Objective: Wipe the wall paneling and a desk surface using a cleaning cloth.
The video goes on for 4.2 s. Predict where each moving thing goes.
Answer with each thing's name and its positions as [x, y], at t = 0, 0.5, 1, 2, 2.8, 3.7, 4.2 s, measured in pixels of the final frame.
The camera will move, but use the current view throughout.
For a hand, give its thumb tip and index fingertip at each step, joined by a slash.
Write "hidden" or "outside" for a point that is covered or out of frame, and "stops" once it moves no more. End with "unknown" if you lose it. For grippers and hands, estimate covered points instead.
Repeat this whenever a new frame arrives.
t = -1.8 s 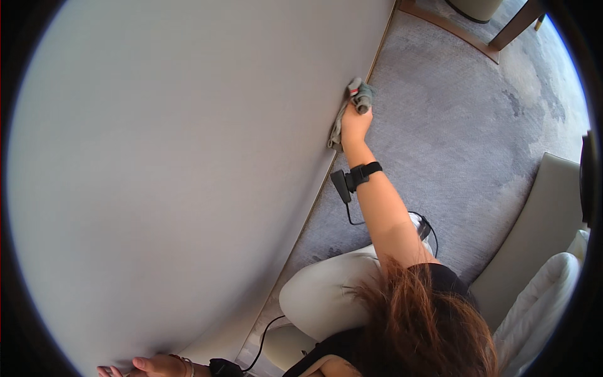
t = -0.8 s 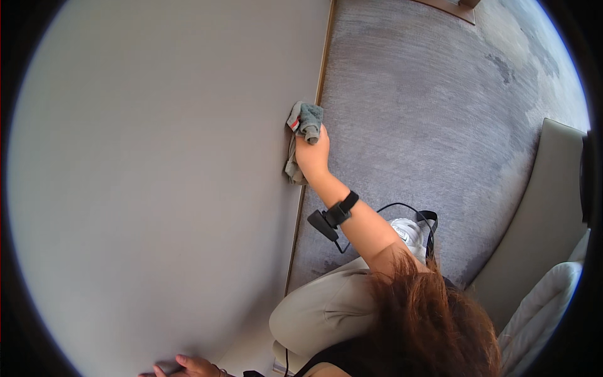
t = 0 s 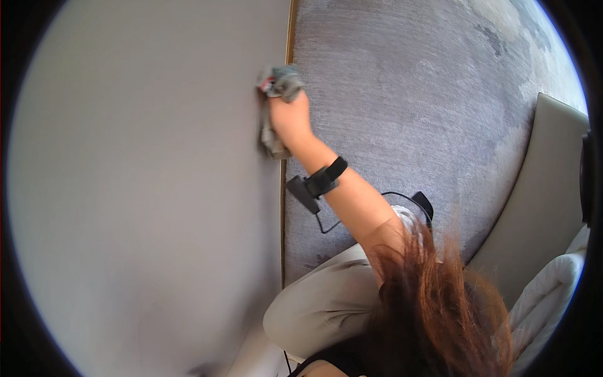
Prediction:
gray-blue cleaning cloth: [279, 96] [255, 127] [266, 129] [281, 93] [238, 110] hidden hidden
left hand: outside outside outside outside outside [202, 375]/[177, 374] [198, 367]/[180, 364]
right hand: [269, 97]/[274, 80] [254, 125]/[253, 106] [265, 130]/[261, 112] [275, 95]/[274, 83] [234, 118]/[229, 100] unknown

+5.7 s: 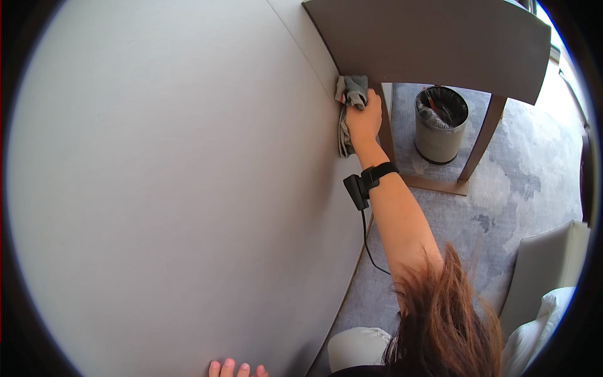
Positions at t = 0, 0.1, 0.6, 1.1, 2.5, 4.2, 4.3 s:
gray-blue cleaning cloth: [350, 101] [360, 115] [356, 114] [360, 130] [346, 128] [293, 264] [301, 258]
left hand: [261, 366]/[245, 366] [261, 365]/[244, 364] [257, 368]/[242, 365] outside/[243, 376] [267, 369]/[248, 366] stops
right hand: [351, 102]/[363, 92] [360, 112]/[371, 105] [356, 111]/[366, 100] [358, 126]/[361, 120] [342, 131]/[347, 115] [307, 244]/[309, 228] [307, 246]/[307, 230]

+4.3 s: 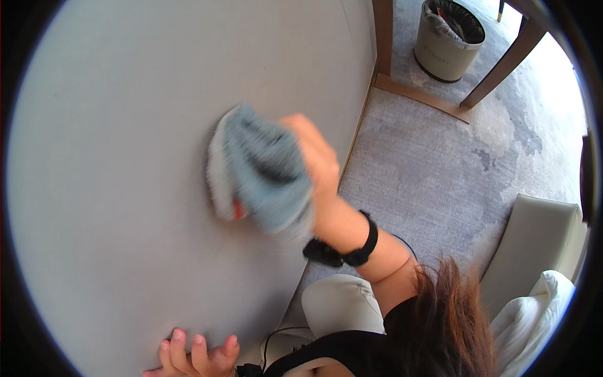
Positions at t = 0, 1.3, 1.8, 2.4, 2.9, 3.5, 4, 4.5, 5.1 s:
gray-blue cleaning cloth: [260, 170] [279, 117] [359, 91] [353, 13] [371, 94] [363, 120] [364, 98] [365, 100] [333, 225]
left hand: [227, 339]/[191, 335] [224, 336]/[192, 333] [221, 331]/[190, 329] [211, 341]/[209, 327] [211, 322]/[214, 309] [202, 341]/[211, 331] [212, 325]/[186, 329] [205, 331]/[192, 325] [230, 319]/[179, 318]
right hand: [269, 150]/[269, 121] [276, 119]/[296, 87] [354, 85]/[356, 83] [347, 20]/[355, 11] [370, 92]/[380, 94] [356, 115]/[357, 112] [352, 102]/[355, 95] [358, 103]/[364, 100] [328, 208]/[330, 208]

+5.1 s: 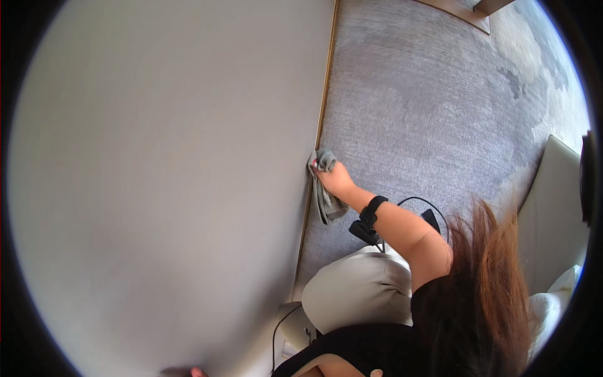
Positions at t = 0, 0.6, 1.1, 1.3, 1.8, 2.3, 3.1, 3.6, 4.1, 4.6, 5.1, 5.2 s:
gray-blue cleaning cloth: [322, 179] [272, 131] [161, 362] outside outside outside outside outside outside outside outside outside
left hand: [200, 371]/outside [191, 363]/[156, 367] outside outside outside outside unknown
right hand: [311, 159]/[315, 157] [267, 130]/[276, 113] [157, 349]/[137, 358] outside outside outside outside outside outside outside outside outside

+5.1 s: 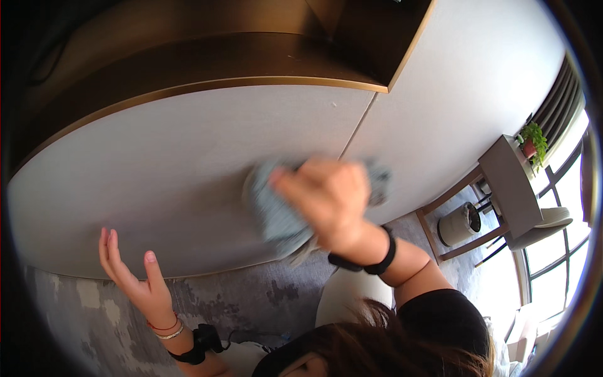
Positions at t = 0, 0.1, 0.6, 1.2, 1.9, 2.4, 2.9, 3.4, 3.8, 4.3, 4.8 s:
gray-blue cleaning cloth: [287, 205] [292, 227] [233, 218] [155, 228] [242, 275] [246, 272] [227, 276] [234, 298] [201, 303] [216, 286] [214, 301]
left hand: [145, 253]/[113, 231] [150, 254]/[121, 231] [123, 264]/[95, 246] [97, 284]/[70, 272] [249, 315]/[209, 287] [235, 281]/[216, 262] [223, 294]/[212, 270] [226, 308]/[207, 280] [206, 320]/[184, 291] [189, 304]/[170, 279] [186, 318]/[177, 301]
right hand: [298, 201]/[284, 182] [286, 226]/[266, 214] [237, 209]/[216, 193] [166, 218]/[135, 205] [241, 265]/[223, 259] [267, 269]/[237, 257] [238, 283]/[221, 258] [235, 291]/[221, 284] [249, 302]/[215, 270] [246, 262]/[242, 232] [258, 296]/[239, 276]

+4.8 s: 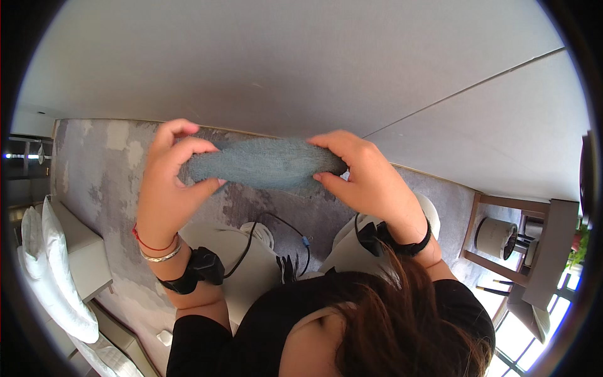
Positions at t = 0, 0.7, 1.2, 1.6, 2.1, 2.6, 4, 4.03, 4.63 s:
gray-blue cleaning cloth: [264, 163] [341, 131] outside hidden [154, 27] [279, 96] [284, 107] [288, 108] [246, 102]
left hand: [210, 173]/[208, 144] [367, 207]/[343, 101] unknown
right hand: [327, 181]/[317, 141] [349, 157]/[381, 110] [476, 155]/[511, 157] [458, 152]/[486, 150] [440, 166]/[460, 158] [401, 158]/[413, 147] [369, 165]/[377, 152] [367, 167]/[375, 154] [358, 163]/[366, 150]

